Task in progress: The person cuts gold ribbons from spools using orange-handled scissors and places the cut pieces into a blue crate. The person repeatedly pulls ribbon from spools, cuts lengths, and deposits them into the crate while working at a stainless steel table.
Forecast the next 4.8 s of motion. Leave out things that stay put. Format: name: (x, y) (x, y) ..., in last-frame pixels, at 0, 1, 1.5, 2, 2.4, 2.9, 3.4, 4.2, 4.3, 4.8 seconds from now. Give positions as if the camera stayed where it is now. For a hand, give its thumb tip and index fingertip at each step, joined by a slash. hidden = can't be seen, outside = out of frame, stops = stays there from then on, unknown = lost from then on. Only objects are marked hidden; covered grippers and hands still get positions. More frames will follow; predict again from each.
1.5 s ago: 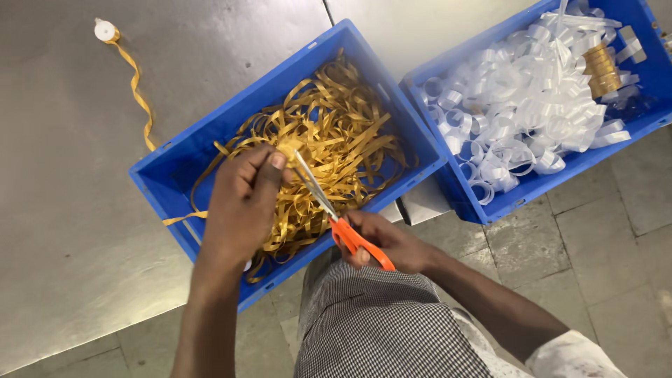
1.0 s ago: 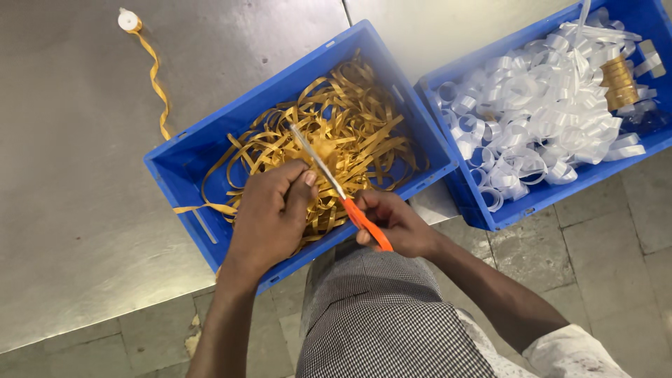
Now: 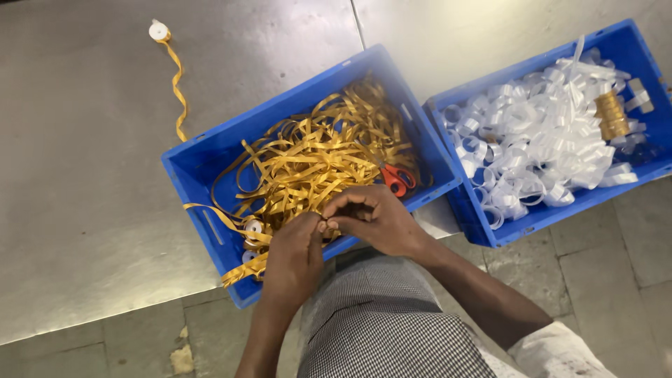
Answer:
bunch of gold ribbon strands: (248, 270) (232, 297) (226, 288) (292, 161) (219, 149) (351, 224) (362, 239) (326, 261) stops
white spool of gold ribbon: (159, 31) (159, 31) (159, 31) (138, 60) (114, 153) (129, 192) stops
left hand: (324, 224)/(321, 232) (314, 230)/(319, 247) (314, 224)/(310, 233) (174, 235)/(168, 231) (90, 246)/(20, 174) (346, 226)/(339, 242) (306, 272)/(302, 281) (224, 313)/(221, 328) (226, 312)/(222, 326) (225, 310)/(226, 318)
right hand: (332, 221)/(325, 215) (327, 238)/(324, 229) (328, 231)/(329, 229) (439, 84)/(445, 105) (449, 102)/(456, 118) (395, 208)/(403, 208) (420, 205)/(427, 207) (423, 202)/(432, 206) (422, 202)/(432, 206) (421, 201)/(428, 202)

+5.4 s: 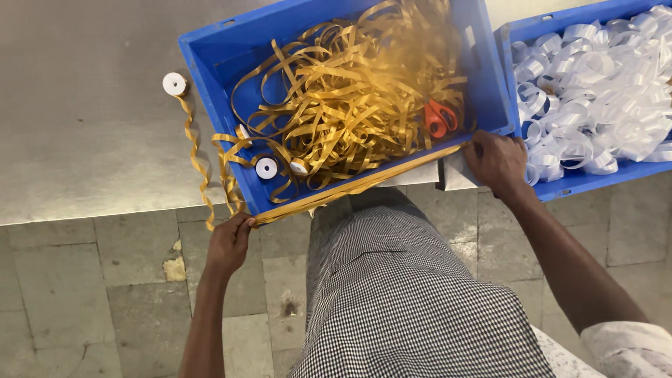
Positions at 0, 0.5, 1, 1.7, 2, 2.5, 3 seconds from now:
orange-handled scissors: (436, 114) (436, 114) (443, 100) (381, 115) (383, 103) (380, 120) (396, 97)
bunch of gold ribbon strands: (357, 185) (336, 148) (288, 90) outside outside outside (387, 33)
left hand: (252, 219)/(254, 223) (226, 204)/(239, 212) (261, 103)/(273, 132) outside/(342, 9) outside/(363, 17) outside/(348, 19) (375, 19)/(366, 54)
right hand: (466, 142)/(472, 145) (482, 98)/(474, 102) (446, 113)/(457, 102) (377, 114)/(362, 109) (394, 135)/(380, 126) (391, 150)/(377, 145) (403, 133)/(390, 121)

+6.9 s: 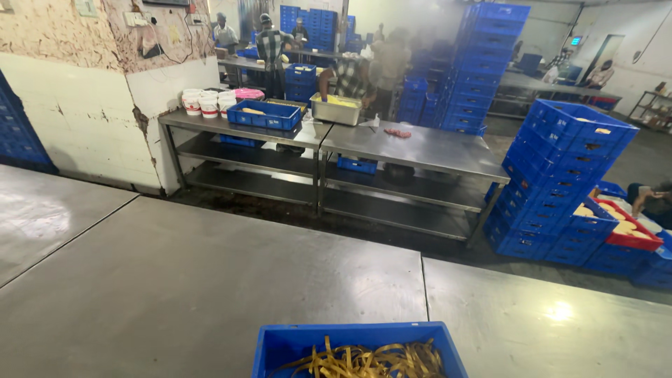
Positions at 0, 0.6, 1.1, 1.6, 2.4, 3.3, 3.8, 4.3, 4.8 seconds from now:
bunch of gold ribbon strands: hidden hidden (339, 374) outside outside outside outside outside outside
white spool of gold ribbon: hidden hidden (182, 343) outside stops

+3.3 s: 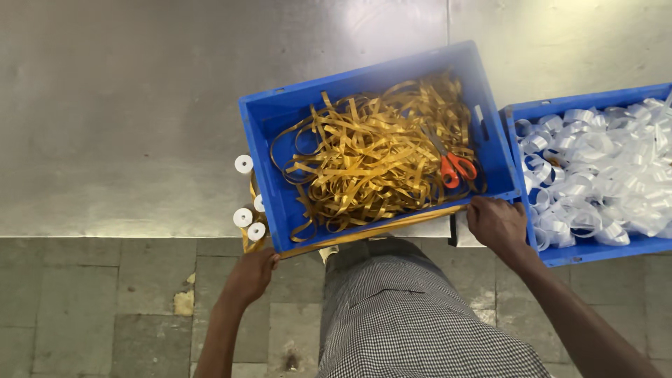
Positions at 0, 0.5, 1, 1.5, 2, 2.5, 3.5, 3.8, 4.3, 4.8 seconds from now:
orange-handled scissors: (449, 164) (449, 164) (449, 164) (449, 164) (449, 160) (467, 156) (367, 228) (356, 219) (365, 205) (360, 206)
bunch of gold ribbon strands: (370, 231) (369, 230) (367, 230) (366, 214) (312, 192) (315, 184) (322, 195) (320, 197) (314, 189) (322, 194)
left hand: (278, 251)/(274, 259) (277, 249)/(278, 255) (277, 249)/(274, 251) (275, 242)/(273, 245) (288, 218)/(291, 227) (296, 205)/(300, 213) (320, 199)/(322, 204) (317, 200)/(320, 202) (312, 195)/(316, 200) (321, 196)/(324, 203)
right hand: (471, 207)/(475, 210) (472, 206)/(476, 209) (470, 206)/(474, 208) (471, 179)/(470, 187) (451, 174)/(464, 159) (475, 167)/(487, 159) (377, 247)/(374, 238) (369, 242)/(365, 229) (379, 235)/(375, 211) (374, 236)/(370, 215)

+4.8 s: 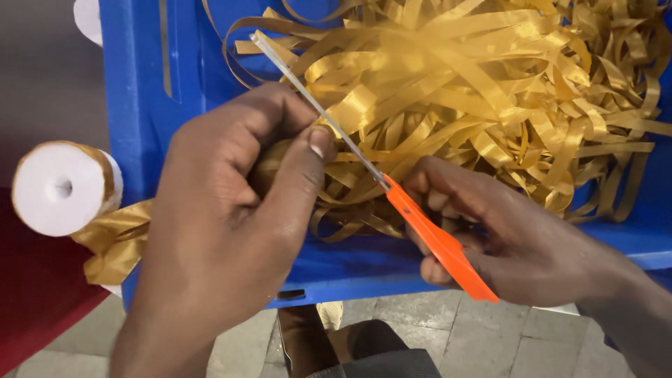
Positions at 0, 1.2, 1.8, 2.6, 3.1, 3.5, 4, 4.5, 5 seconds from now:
orange-handled scissors: (394, 191) (380, 127) stops
bunch of gold ribbon strands: (323, 128) (162, 216) (172, 217) (181, 236) (195, 227) (419, 184) hidden hidden hidden
white spool of gold ribbon: (63, 189) (63, 189) (63, 189) (122, 192) (126, 192) (136, 144) hidden hidden hidden
left hand: (319, 135)/(321, 161) (371, 204)/(361, 202) (360, 233)/(368, 224) (390, 219)/(365, 232) (376, 227)/(373, 213) (327, 213)/(340, 181) unknown
right hand: (418, 274)/(409, 216) (389, 239)/(404, 180) (402, 224)/(415, 219) (399, 225)/(409, 213) (417, 225)/(424, 217) (536, 161)/(538, 176) unknown

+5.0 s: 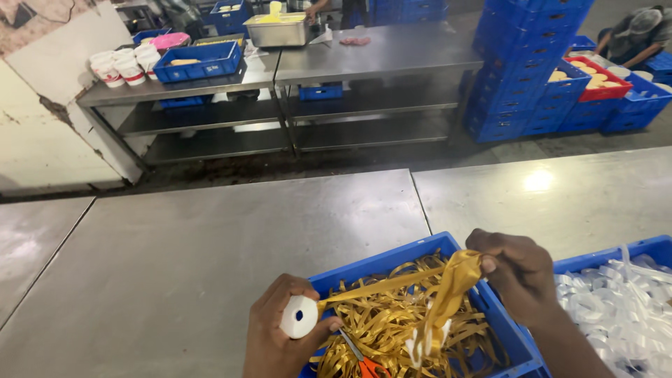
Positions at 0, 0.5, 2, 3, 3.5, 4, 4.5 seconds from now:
bunch of gold ribbon strands: (449, 281) (457, 300) (461, 283) (379, 293) (373, 253) (270, 221) (200, 255)
white spool of gold ribbon: (298, 316) (312, 339) (266, 347) (404, 367) (340, 336) (262, 314) (214, 276)
white spool of gold ribbon: hidden hidden hidden hidden hidden (306, 333) (249, 278)
left hand: (341, 319)/(313, 298) (347, 344)/(332, 323) (256, 336)/(261, 327) (322, 312)/(305, 279) (349, 297)/(345, 301) (250, 270)/(259, 282) (196, 260)/(196, 260)
right hand: (482, 259)/(477, 270) (496, 279)/(490, 295) (516, 254)/(508, 259) (395, 276)/(398, 278) (418, 218)/(409, 222) (336, 238)/(322, 212) (251, 373)/(259, 357)

